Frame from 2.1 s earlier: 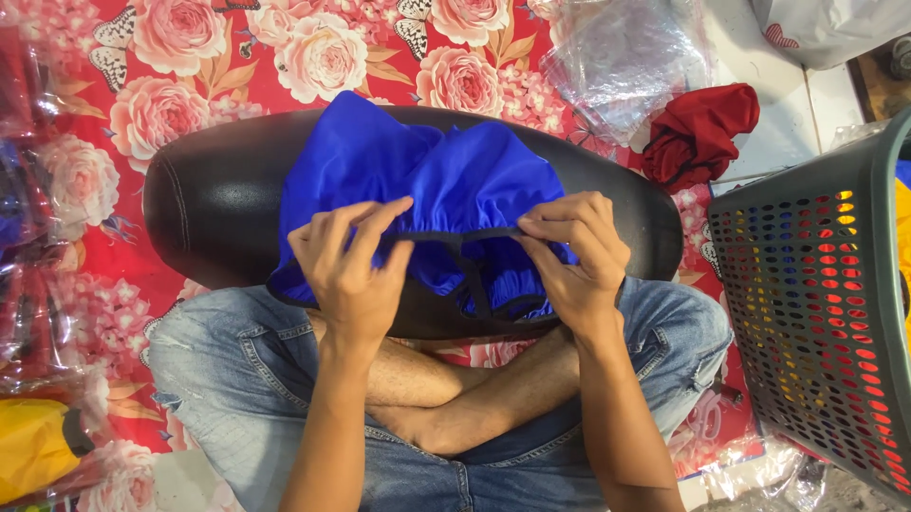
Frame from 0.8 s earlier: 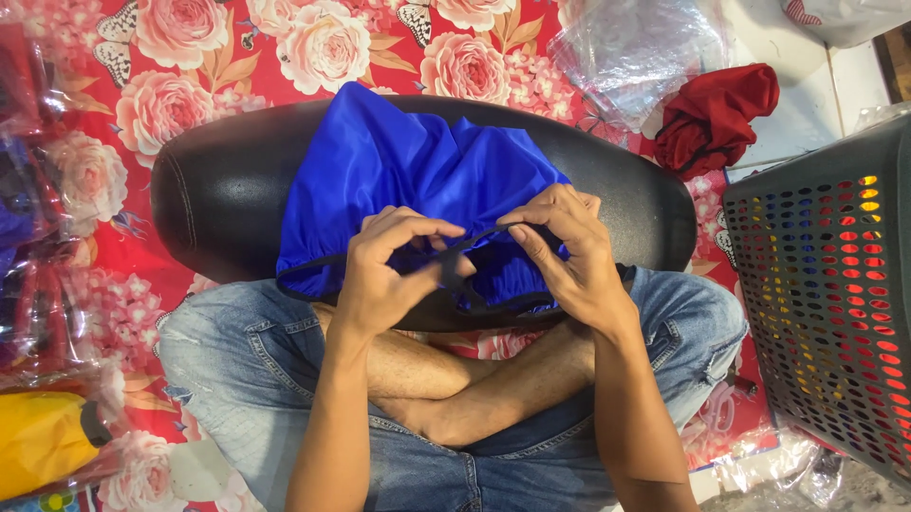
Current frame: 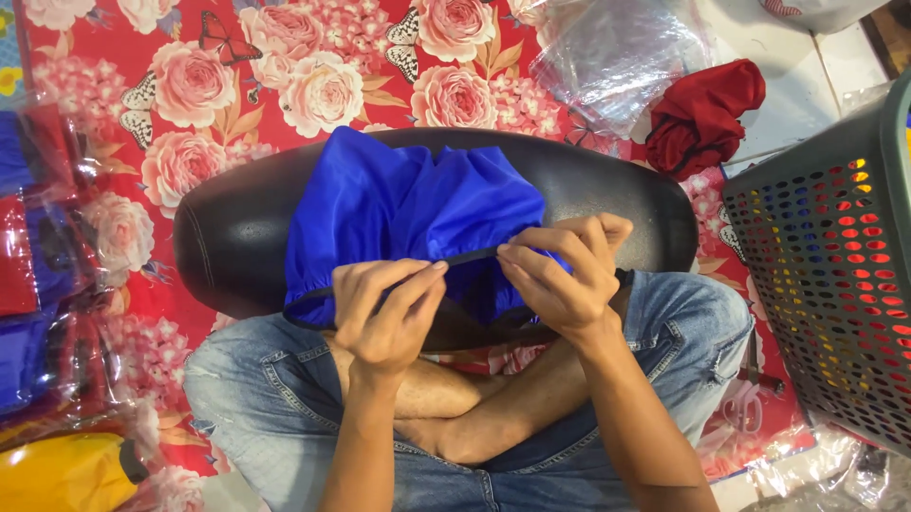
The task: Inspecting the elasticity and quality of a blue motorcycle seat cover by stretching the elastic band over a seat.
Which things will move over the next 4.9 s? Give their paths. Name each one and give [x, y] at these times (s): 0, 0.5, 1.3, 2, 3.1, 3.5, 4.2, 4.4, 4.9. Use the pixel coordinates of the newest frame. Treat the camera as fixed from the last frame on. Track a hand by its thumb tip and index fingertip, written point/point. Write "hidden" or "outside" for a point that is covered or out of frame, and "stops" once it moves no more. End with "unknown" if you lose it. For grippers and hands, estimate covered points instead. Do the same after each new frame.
left hand: [445, 253]/[444, 268] [401, 251]/[401, 267] [405, 250]/[411, 267] [431, 263]/[429, 257] [395, 243]/[406, 254] [360, 239]/[371, 253] [404, 239]/[409, 248] [388, 233]/[391, 251] [385, 233]/[390, 245]
right hand: [499, 239]/[502, 251] [557, 207]/[555, 224] [511, 220]/[531, 247] [493, 268]/[515, 242] [519, 218]/[517, 241] [548, 215]/[555, 242] [512, 228]/[512, 228] [522, 212]/[529, 220] [531, 212]/[535, 218]

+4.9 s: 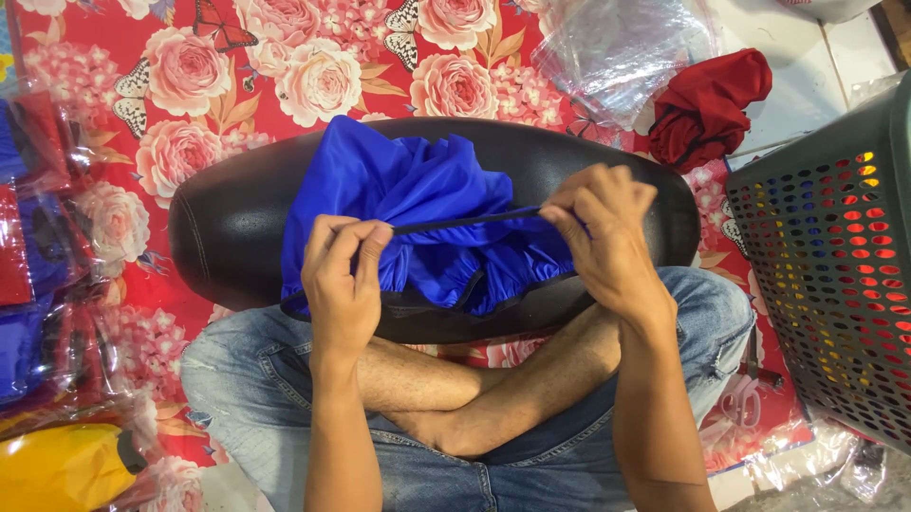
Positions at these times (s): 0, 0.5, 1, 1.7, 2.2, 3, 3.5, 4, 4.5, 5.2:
left hand: [388, 227]/[393, 239] [397, 240]/[407, 245] [463, 271]/[425, 259] [438, 253]/[433, 248] [398, 247]/[404, 260] [400, 247]/[403, 257] [404, 237]/[408, 252] [435, 264]/[430, 261] [402, 254]/[404, 283] [390, 239]/[397, 259]
right hand: [537, 207]/[540, 213] [519, 221]/[517, 229] [570, 212]/[555, 263] [528, 231]/[506, 270] [507, 234]/[512, 258] [538, 207]/[542, 220] [526, 206]/[525, 219] [519, 230]/[513, 236] [532, 237]/[534, 257] [470, 253]/[472, 259]

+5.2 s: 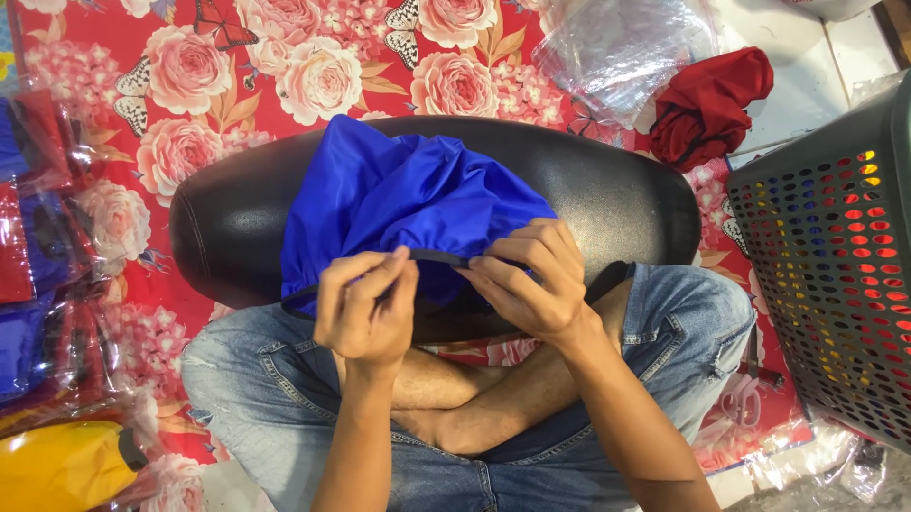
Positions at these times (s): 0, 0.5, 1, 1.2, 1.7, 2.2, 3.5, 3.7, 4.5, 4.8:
blue motorcycle seat cover: [410, 206] [415, 211] [421, 210] [411, 207] [411, 208] [407, 204] [408, 204] [412, 204] [430, 205] [430, 205]
left hand: [392, 238]/[399, 258] [378, 237]/[394, 252] [382, 234]/[394, 246] [423, 240]/[431, 237] [402, 231]/[404, 244] [450, 259]/[443, 255] [390, 243]/[392, 264] [387, 249]/[385, 265] [357, 241]/[365, 260] [377, 238]/[385, 252]
right hand: [472, 252]/[474, 259] [549, 232]/[546, 255] [570, 202]/[567, 227] [538, 208]/[532, 210] [533, 206]/[526, 222] [504, 236]/[503, 225] [498, 255]/[494, 263] [521, 239]/[519, 253] [561, 201]/[561, 217] [554, 200]/[552, 218]

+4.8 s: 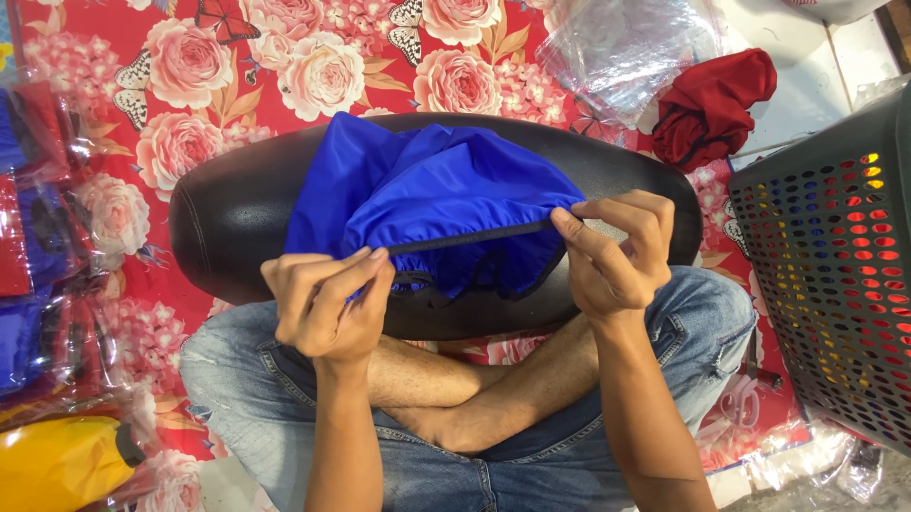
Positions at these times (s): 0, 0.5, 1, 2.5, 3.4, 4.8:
left hand: [378, 236]/[386, 251] [413, 231]/[413, 235] [378, 233]/[386, 260] [412, 249]/[418, 270] [412, 239]/[408, 246] [351, 241]/[382, 249]
right hand: [556, 199]/[555, 217] [531, 204]/[526, 200] [558, 193]/[546, 222] [568, 213]/[575, 227] [526, 216]/[521, 212] [519, 216]/[528, 235]

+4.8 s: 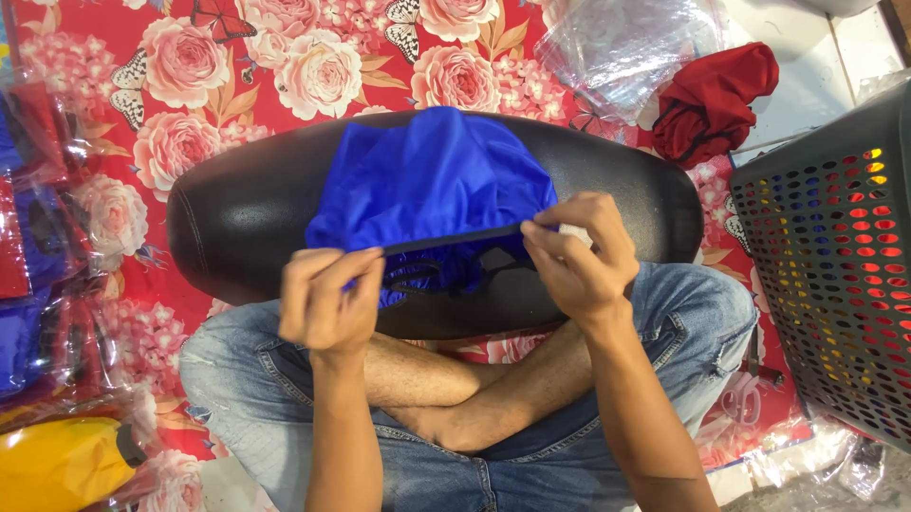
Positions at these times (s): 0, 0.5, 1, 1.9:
left hand: [347, 240]/[378, 248] [453, 251]/[449, 261] [386, 258]/[390, 276] [424, 254]/[420, 238]
right hand: [516, 214]/[525, 234] [508, 241]/[515, 258] [567, 206]/[569, 226] [517, 240]/[523, 221]

